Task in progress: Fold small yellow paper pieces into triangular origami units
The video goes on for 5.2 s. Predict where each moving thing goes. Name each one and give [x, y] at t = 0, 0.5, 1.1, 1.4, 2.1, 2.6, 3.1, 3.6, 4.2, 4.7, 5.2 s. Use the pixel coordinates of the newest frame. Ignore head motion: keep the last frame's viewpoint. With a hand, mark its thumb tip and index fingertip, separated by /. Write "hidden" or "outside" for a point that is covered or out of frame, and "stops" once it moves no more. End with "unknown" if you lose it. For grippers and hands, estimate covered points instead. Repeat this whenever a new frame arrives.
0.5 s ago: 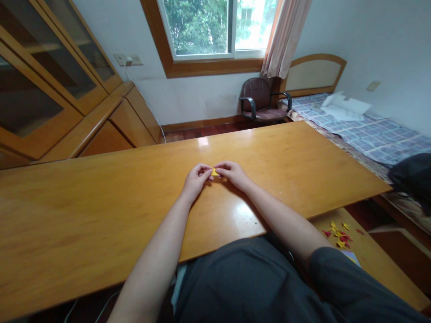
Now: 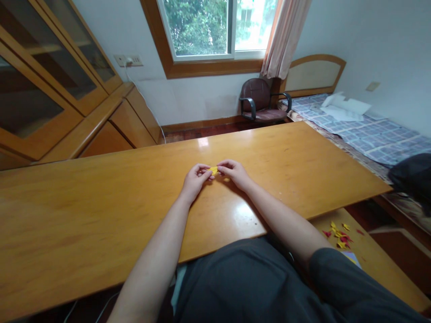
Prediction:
left hand: [212, 172]/[209, 169] [214, 172]/[210, 168] [217, 176]/[213, 180] [216, 175]/[214, 179] [216, 175]/[216, 180] [218, 176]/[217, 181] [219, 177]/[216, 183] [212, 172]/[209, 171] stops
right hand: [218, 169]/[218, 167] [215, 172]/[218, 175] [218, 169]/[220, 173] [220, 166]/[222, 171] [218, 176]/[217, 176] [219, 175]/[219, 177] [219, 175]/[220, 176] [215, 175]/[216, 171] stops

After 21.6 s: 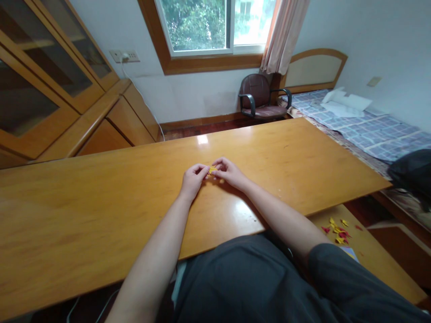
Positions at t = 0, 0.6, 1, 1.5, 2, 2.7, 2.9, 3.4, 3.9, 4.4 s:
left hand: [210, 168]/[209, 173] [205, 166]/[205, 172] [207, 166]/[204, 162] [207, 168]/[206, 166] [209, 171]/[211, 167] [210, 169]/[212, 169] [209, 169]/[211, 169] [213, 172]/[213, 173] [206, 168]/[206, 169] [212, 171]/[213, 172]
right hand: [211, 173]/[213, 167] [214, 171]/[216, 165] [214, 170]/[216, 165] [214, 170]/[216, 165] [218, 165]/[218, 163] [217, 166]/[218, 167] [215, 168]/[216, 168] [216, 171]/[216, 173] [223, 166]/[223, 168] [217, 171]/[217, 172]

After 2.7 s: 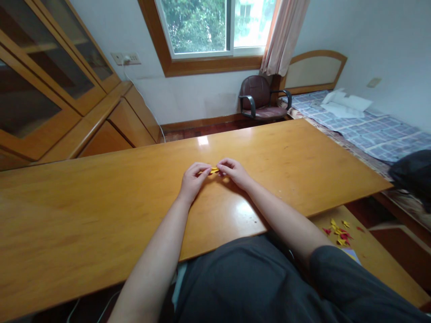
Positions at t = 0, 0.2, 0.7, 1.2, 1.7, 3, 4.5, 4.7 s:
right hand: [218, 167]/[219, 168] [216, 169]/[217, 169] [216, 172]/[216, 174] [224, 167]/[224, 169] [217, 172]/[218, 173] [220, 167]/[222, 169] [217, 173]/[218, 177] [218, 171]/[219, 175]

